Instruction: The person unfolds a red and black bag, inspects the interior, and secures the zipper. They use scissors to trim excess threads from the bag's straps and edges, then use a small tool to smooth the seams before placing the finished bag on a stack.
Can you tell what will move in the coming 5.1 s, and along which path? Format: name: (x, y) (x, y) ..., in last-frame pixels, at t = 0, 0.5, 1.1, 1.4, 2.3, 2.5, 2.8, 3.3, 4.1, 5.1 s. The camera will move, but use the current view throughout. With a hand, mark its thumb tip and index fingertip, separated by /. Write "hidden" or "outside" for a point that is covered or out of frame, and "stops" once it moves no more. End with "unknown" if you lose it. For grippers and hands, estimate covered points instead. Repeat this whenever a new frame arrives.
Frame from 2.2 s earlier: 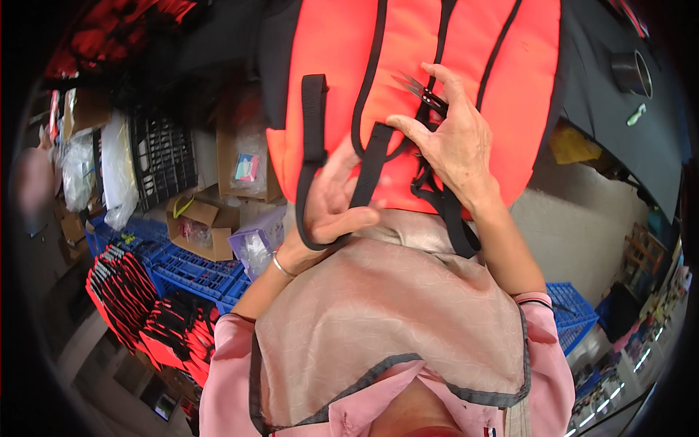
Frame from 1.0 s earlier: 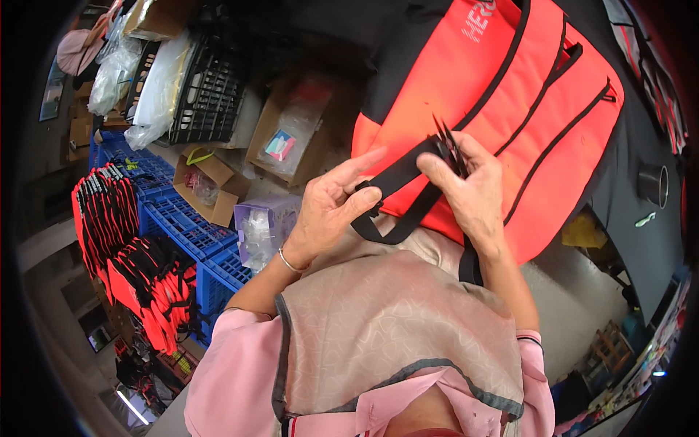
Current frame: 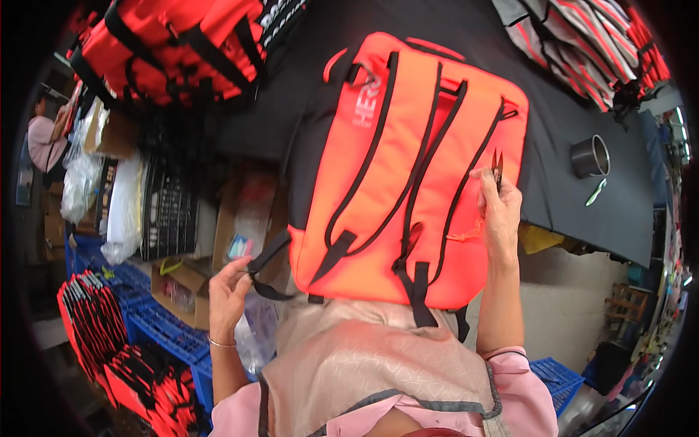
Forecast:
black thread snips with orange cord: (497, 172) (516, 96) (411, 74) (418, 70) (535, 104) stops
green and white toothbrush: (596, 192) (596, 192) (596, 192) (596, 192) (596, 192) (600, 192) (600, 186) (598, 162) (605, 180) (507, 115)
left hand: (248, 273)/(249, 256) (426, 79)/(427, 38) (418, 190)/(405, 138) (415, 192)/(408, 140) (389, 185)/(386, 136) unknown
right hand: (485, 169)/(471, 176) (500, 85)/(488, 98) (394, 73)/(399, 72) (406, 70)/(402, 80) (574, 138)/(577, 134) (594, 191)/(602, 193) (598, 198)/(600, 199) (613, 169)/(612, 168) (614, 199)/(612, 196) (528, 127)/(530, 124)

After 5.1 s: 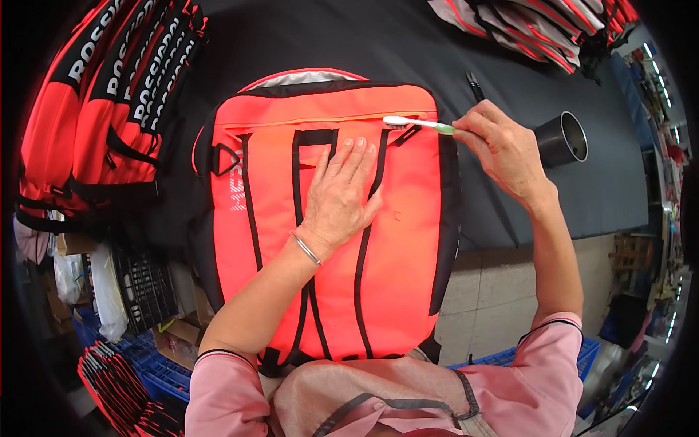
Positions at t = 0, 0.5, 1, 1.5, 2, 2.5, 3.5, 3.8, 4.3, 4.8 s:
red and black backpack: (328, 219) (331, 219) (328, 211) (323, 207) (318, 208) (308, 199) (317, 197) (313, 194) (318, 202) (315, 206)
green and white toothbrush: (426, 125) (407, 126) (384, 122) (373, 119) (310, 120) (300, 121) (284, 118) (283, 121) (321, 115) (363, 111)
left hand: (373, 189)/(372, 147) (377, 191)/(378, 150) (375, 194)/(374, 156) (335, 162)/(319, 120) (305, 198)/(292, 160) stops
right hand: (459, 134)/(463, 128) (440, 129)/(448, 127) (408, 121)/(418, 117) (404, 121)/(413, 116) (337, 116)/(347, 108) (328, 116)/(338, 107) (310, 112)/(320, 101) (311, 110)/(321, 102) (352, 108)/(366, 97) (390, 107)/(406, 97)

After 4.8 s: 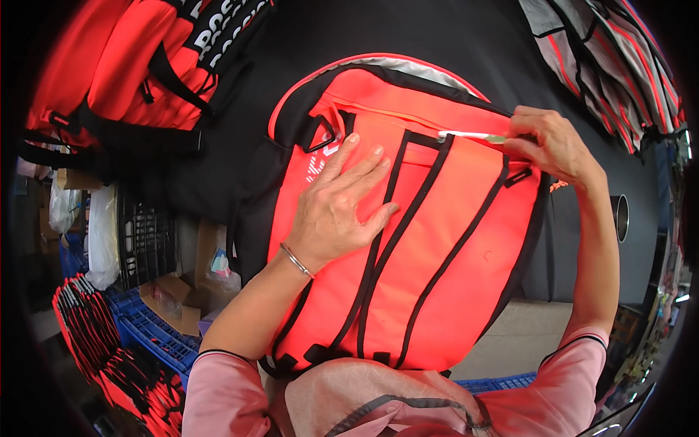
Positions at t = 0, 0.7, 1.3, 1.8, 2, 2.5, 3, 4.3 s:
red and black backpack: (399, 219) (372, 236) (363, 245) (358, 248) (359, 244) (361, 240) (397, 230) outside
green and white toothbrush: (478, 137) (451, 108) (304, 146) (319, 144) (316, 144) (416, 181) (552, 249) hidden
left hand: (391, 207)/(388, 164) (381, 201)/(383, 172) (230, 201)/(254, 202) (230, 200)/(255, 202) (242, 198)/(255, 203) (258, 239)/(246, 215) (304, 264)/(276, 219) (39, 264)/(80, 205)
right hand: (507, 145)/(521, 140) (481, 108)/(488, 104) (289, 206)/(326, 160) (299, 207)/(335, 158) (300, 205)/(333, 159) (378, 217)/(388, 223) (527, 253)/(531, 246) unknown

